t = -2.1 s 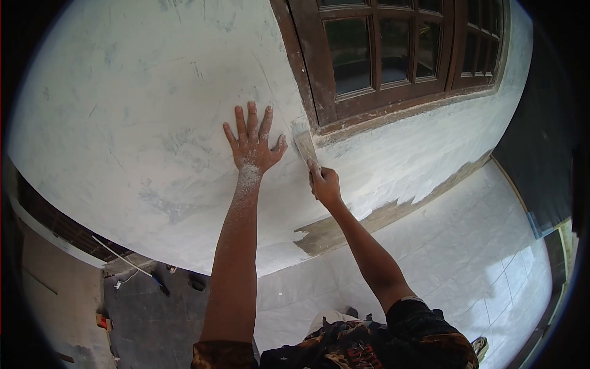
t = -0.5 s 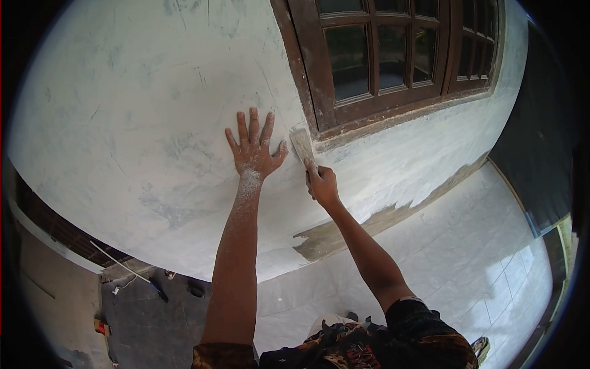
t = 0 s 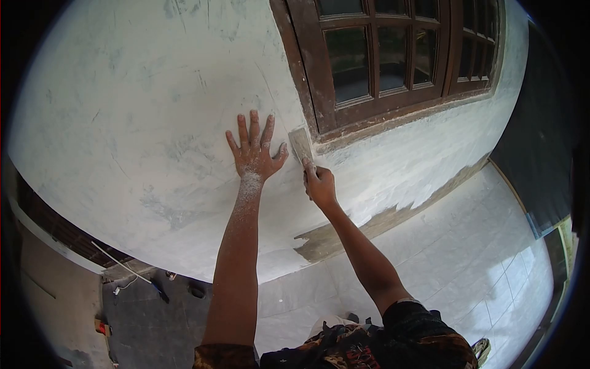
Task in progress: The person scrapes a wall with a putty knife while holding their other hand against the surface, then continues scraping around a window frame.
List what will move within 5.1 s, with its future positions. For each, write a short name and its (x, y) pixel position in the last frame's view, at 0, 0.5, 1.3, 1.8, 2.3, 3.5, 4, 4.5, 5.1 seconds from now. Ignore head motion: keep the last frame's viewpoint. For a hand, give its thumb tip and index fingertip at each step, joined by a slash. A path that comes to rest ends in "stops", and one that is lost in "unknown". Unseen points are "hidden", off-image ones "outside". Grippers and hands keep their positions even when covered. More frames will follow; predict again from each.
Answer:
metal putty knife with dark handle: (305, 156) (310, 165) (310, 162) (306, 155) (307, 165) (314, 164) (315, 151) (317, 157) (315, 151)
right hand: (306, 161)/(307, 185) (309, 168)/(308, 190) (309, 163)/(310, 189) (307, 160)/(309, 183) (306, 166)/(308, 190) (314, 164)/(315, 188) (315, 155)/(317, 179) stops

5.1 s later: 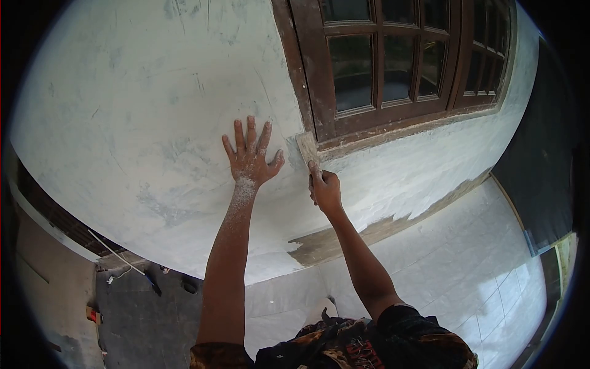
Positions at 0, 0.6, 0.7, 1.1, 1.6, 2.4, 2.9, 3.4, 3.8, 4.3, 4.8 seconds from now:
metal putty knife with dark handle: (312, 160) (311, 161) (314, 169) (312, 173) (307, 158) (307, 158) (312, 170) (307, 158) (307, 159) (304, 174) (302, 161)
right hand: (311, 164)/(314, 187) (311, 167)/(312, 191) (311, 169)/(313, 193) (311, 175)/(311, 196) (307, 163)/(307, 188) (308, 162)/(309, 186) (311, 169)/(312, 192) (308, 164)/(308, 188) (307, 165)/(307, 189) (304, 173)/(305, 196) (302, 168)/(303, 192)

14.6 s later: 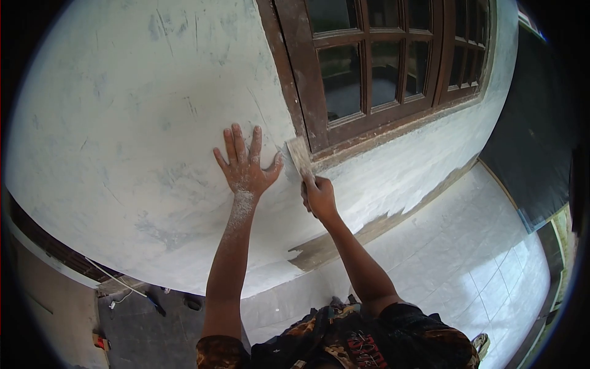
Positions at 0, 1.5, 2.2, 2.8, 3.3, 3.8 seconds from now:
metal putty knife with dark handle: (304, 165) (308, 174) (311, 175) (310, 170) (310, 173) (309, 166)

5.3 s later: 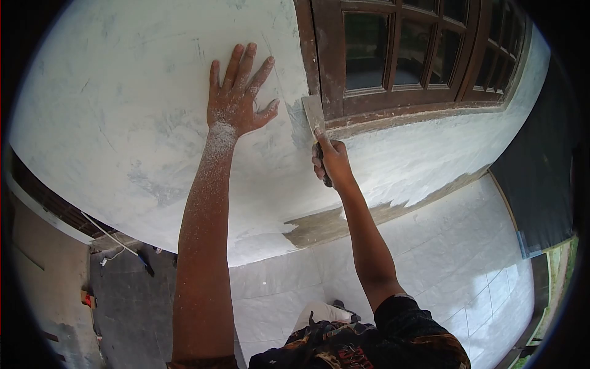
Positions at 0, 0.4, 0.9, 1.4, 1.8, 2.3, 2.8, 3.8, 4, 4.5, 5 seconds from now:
metal putty knife with dark handle: (318, 129) (317, 125) (318, 138) (317, 132) (317, 131) (319, 139) (316, 127) (316, 117) (320, 134) (319, 123) (316, 137)

